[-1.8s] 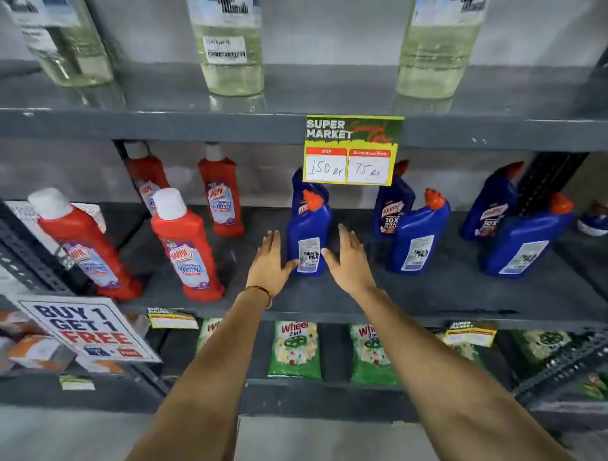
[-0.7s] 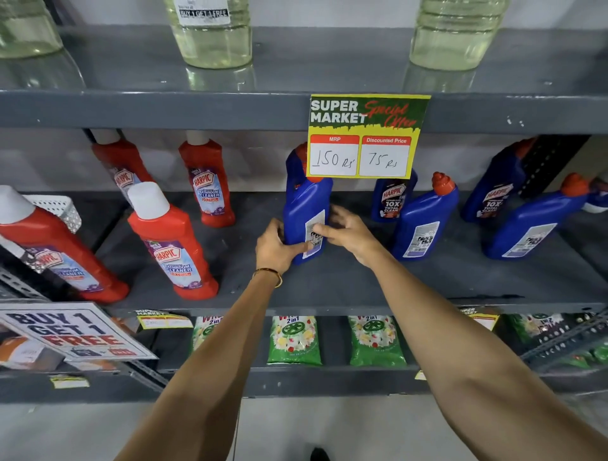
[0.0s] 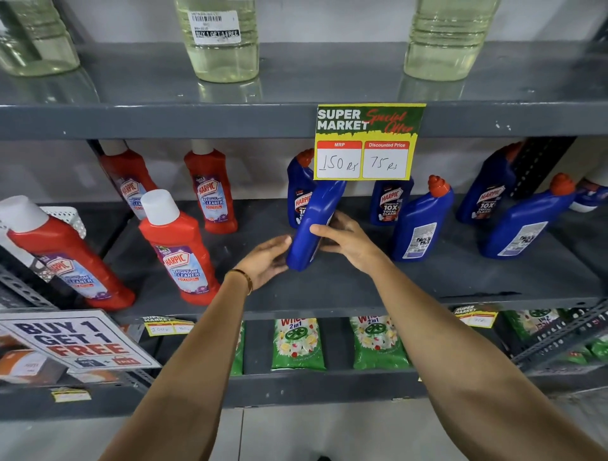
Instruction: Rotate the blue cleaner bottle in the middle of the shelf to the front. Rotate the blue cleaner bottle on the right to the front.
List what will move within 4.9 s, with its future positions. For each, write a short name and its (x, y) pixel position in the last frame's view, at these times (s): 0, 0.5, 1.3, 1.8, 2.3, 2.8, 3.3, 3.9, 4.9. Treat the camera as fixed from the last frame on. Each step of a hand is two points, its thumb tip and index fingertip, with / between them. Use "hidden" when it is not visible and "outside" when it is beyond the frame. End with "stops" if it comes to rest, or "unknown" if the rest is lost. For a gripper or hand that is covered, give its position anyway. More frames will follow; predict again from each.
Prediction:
blue Harpic cleaner bottle: (421, 222) (421, 222) (421, 222) (421, 222) (421, 222) (422, 222) (423, 222) (439, 207) (425, 219)
left hand: (292, 241)/(299, 240) (308, 253)/(311, 243) (313, 261)/(297, 247) (306, 264)/(291, 258) (351, 273)/(334, 266) (414, 253)/(396, 238) (419, 250)/(398, 233) (435, 237)/(411, 231) (423, 249)/(400, 234)
right hand: (309, 229)/(313, 214) (316, 232)/(311, 218) (320, 250)/(315, 220) (331, 251)/(341, 224) (394, 259)/(409, 244) (430, 242)/(442, 226) (428, 238)/(426, 226) (421, 219)/(420, 205) (435, 225)/(429, 202)

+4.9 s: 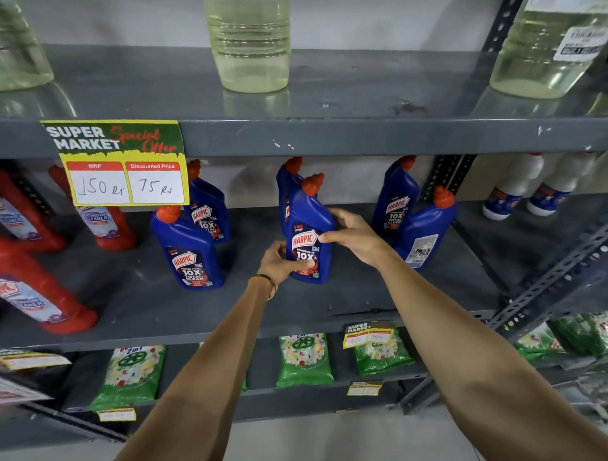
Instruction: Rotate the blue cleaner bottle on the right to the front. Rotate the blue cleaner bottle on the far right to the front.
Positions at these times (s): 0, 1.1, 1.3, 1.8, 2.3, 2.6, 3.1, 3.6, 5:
blue Harpic cleaner bottle: (424, 233) (424, 233) (424, 233) (424, 233) (421, 231) (427, 221) (448, 228) (450, 232) (425, 236)
left hand: (312, 265)/(296, 249) (309, 275)/(292, 276) (330, 283)/(316, 284) (407, 260)/(383, 244) (419, 260)/(399, 241) (428, 249)/(404, 238) (444, 256)/(423, 247) (427, 249)/(432, 254) (422, 265)/(401, 248)
right hand: (318, 240)/(318, 215) (339, 258)/(352, 238) (366, 272)/(376, 258) (435, 254)/(449, 241) (432, 246)/(428, 233) (440, 229)/(433, 216) (434, 233)/(432, 221) (456, 235)/(442, 224) (434, 262)/(425, 240)

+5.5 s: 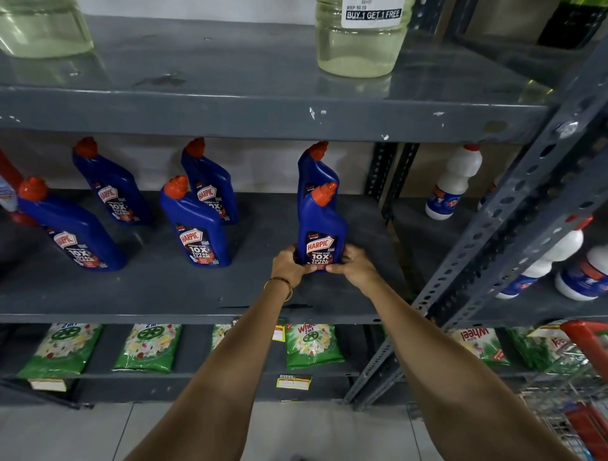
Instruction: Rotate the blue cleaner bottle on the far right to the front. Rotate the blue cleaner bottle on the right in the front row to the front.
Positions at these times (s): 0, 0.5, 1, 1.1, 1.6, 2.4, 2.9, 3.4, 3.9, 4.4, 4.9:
blue Harpic cleaner bottle: (195, 226) (195, 226) (195, 226) (195, 226) (195, 226) (195, 226) (198, 226) (199, 227) (193, 250) (190, 259) (188, 260)
blue Harpic cleaner bottle: (321, 231) (323, 239) (325, 259) (325, 260) (325, 261) stops
left hand: (318, 268)/(305, 252) (320, 276)/(308, 261) (319, 300)/(307, 281) (318, 301)/(307, 282) (318, 302)/(305, 282) (195, 284)/(190, 269) (181, 257)/(175, 250) (192, 261)/(190, 251) (182, 284)/(180, 273) (180, 295)/(178, 283) (179, 296)/(176, 283)
right hand: (325, 274)/(330, 253) (322, 279)/(330, 261) (326, 302)/(335, 283) (325, 303)/(334, 284) (326, 303)/(335, 283) (262, 300)/(284, 305) (206, 261)/(235, 254) (209, 268)/(224, 256) (208, 290)/(222, 280) (205, 299)/(219, 290) (204, 303)/(216, 291)

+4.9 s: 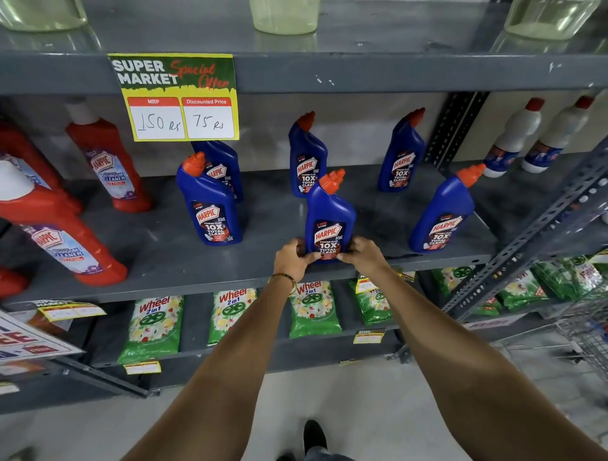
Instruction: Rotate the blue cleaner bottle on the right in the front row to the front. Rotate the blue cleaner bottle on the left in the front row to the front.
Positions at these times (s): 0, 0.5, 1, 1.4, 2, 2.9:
blue Harpic cleaner bottle: (209, 204) (209, 204) (209, 204) (209, 204) (212, 208) (209, 233)
left hand: (321, 254)/(307, 245) (284, 260)/(270, 244) (227, 262)/(214, 244) (206, 242)/(189, 229) (210, 242)/(203, 235) (207, 269)/(199, 258)
right hand: (336, 259)/(339, 249) (340, 267)/(354, 250) (281, 266)/(295, 259) (234, 240)/(253, 229) (222, 241)/(232, 231) (223, 268)/(234, 258)

